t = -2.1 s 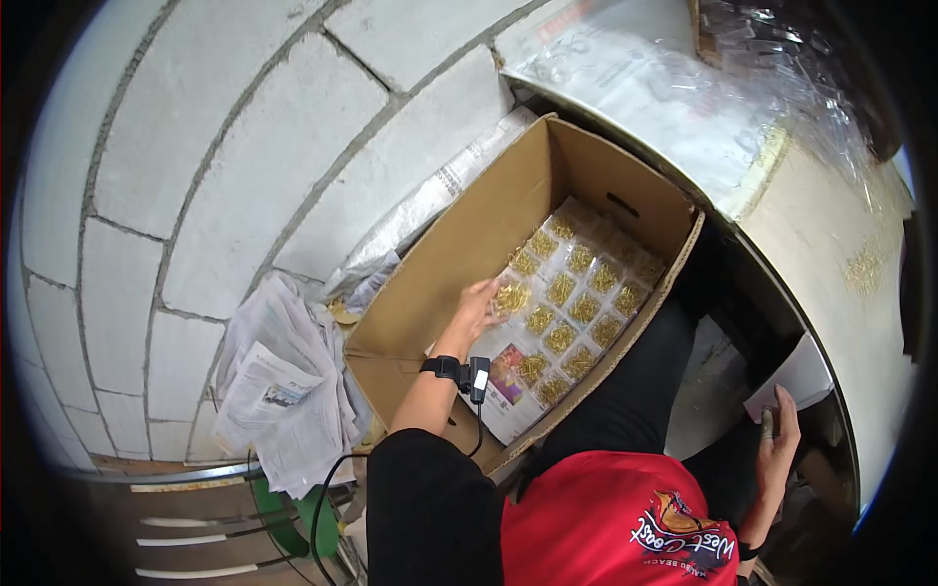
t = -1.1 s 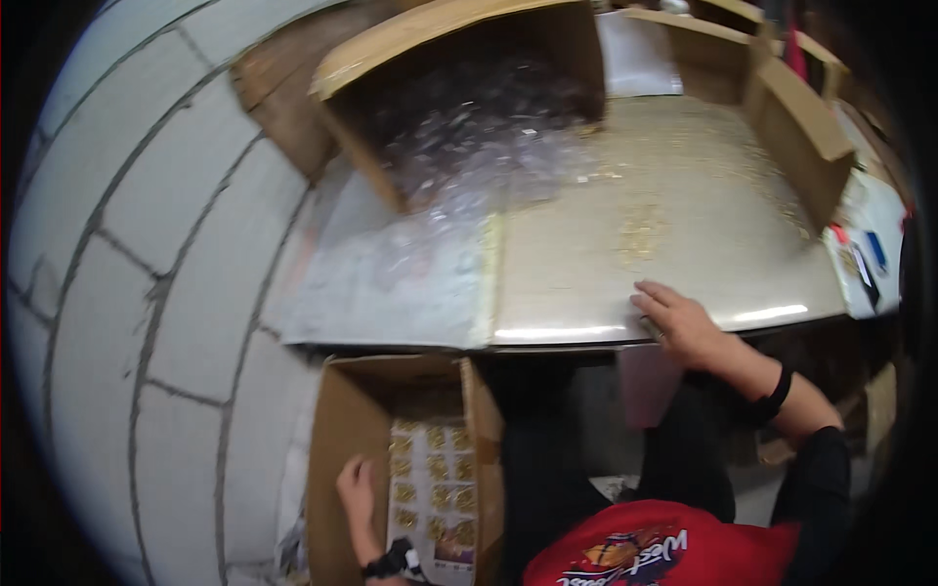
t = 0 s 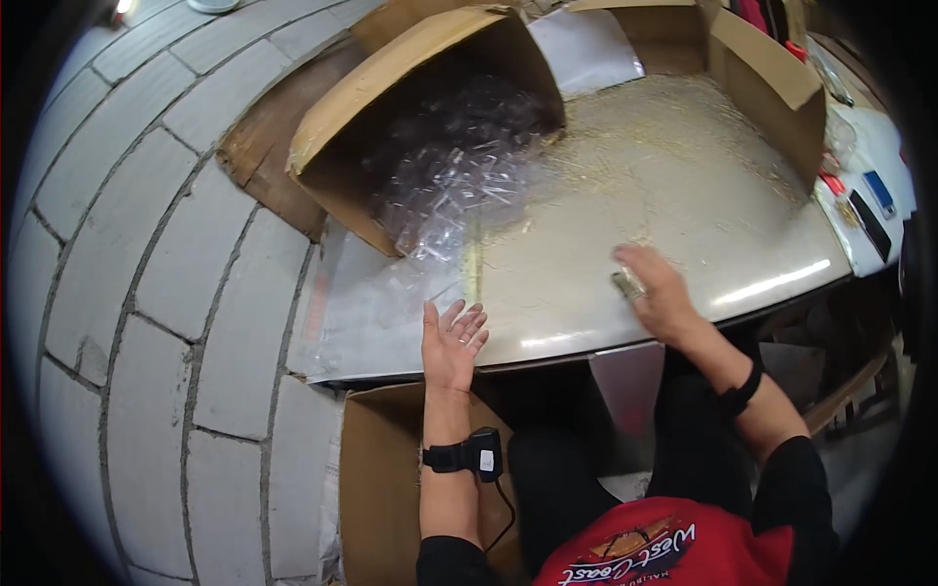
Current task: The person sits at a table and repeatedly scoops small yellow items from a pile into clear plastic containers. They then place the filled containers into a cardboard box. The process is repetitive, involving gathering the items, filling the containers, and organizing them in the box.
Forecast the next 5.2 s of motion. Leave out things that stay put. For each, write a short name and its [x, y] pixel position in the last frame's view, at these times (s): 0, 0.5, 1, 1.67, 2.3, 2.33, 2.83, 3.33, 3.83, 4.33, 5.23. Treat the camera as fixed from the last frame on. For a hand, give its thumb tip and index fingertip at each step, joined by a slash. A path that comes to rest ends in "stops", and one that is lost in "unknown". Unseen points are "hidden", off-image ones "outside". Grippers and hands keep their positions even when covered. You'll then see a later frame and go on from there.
clear plastic container: [451, 311] [593, 409] [587, 446] [631, 440] [625, 464] [623, 464] [601, 442] [600, 446] [602, 447] [601, 451] [596, 435]
pile of small gold clips: [649, 249] [655, 278] [640, 279] [631, 432] [622, 464] [621, 463] [602, 444] [600, 448] [602, 449] [601, 453] [595, 437]
left hand: [425, 304]/[462, 304] [548, 380]/[587, 368] [571, 421]/[585, 426] [611, 411]/[632, 417] [608, 426]/[629, 431] [608, 430]/[628, 435] [584, 423]/[601, 419] [583, 420]/[603, 416] [586, 421]/[598, 411] [589, 426]/[601, 415] [558, 424]/[584, 414]
right hand: [614, 290]/[613, 263] [598, 385]/[594, 374] [629, 257]/[643, 229] [613, 330]/[614, 302] [635, 460]/[616, 446] [635, 458]/[618, 444] [638, 447]/[638, 412] [620, 451]/[616, 425] [614, 461]/[610, 419] [610, 462]/[609, 416] [642, 432]/[639, 413]

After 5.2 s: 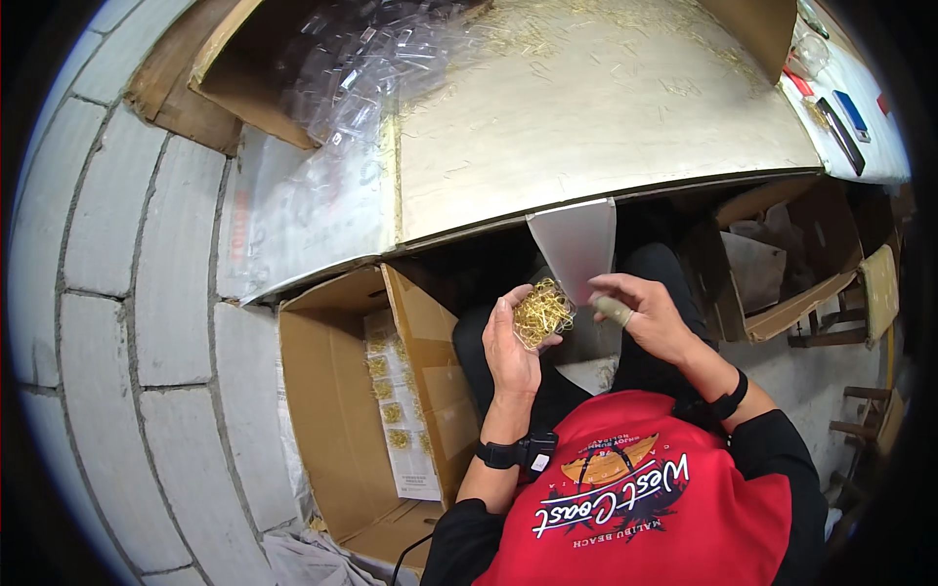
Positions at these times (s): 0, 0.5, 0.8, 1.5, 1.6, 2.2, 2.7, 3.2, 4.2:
clear plastic container: [544, 312] [548, 307] [557, 312] [549, 324] [552, 329] [530, 335] [578, 327] [585, 320] [560, 320]
pile of small gold clips: [542, 312] [546, 305] [556, 311] [547, 324] [552, 329] [528, 338] [578, 327] [584, 318] [558, 320]
left hand: [499, 301]/[528, 288] [550, 304]/[533, 288] [562, 306]/[551, 290] [532, 300]/[539, 293] [537, 300]/[543, 292] [511, 320]/[522, 318] [555, 300]/[570, 303] [557, 287]/[576, 288] [541, 297]/[556, 292]
right hand: [597, 305]/[591, 285] [579, 313]/[586, 322] [587, 302]/[595, 303] [567, 354]/[551, 307] [568, 350]/[553, 301] [623, 85]/[635, 62] [665, 95]/[672, 76] [567, 258]/[557, 219] [593, 341]/[578, 310]

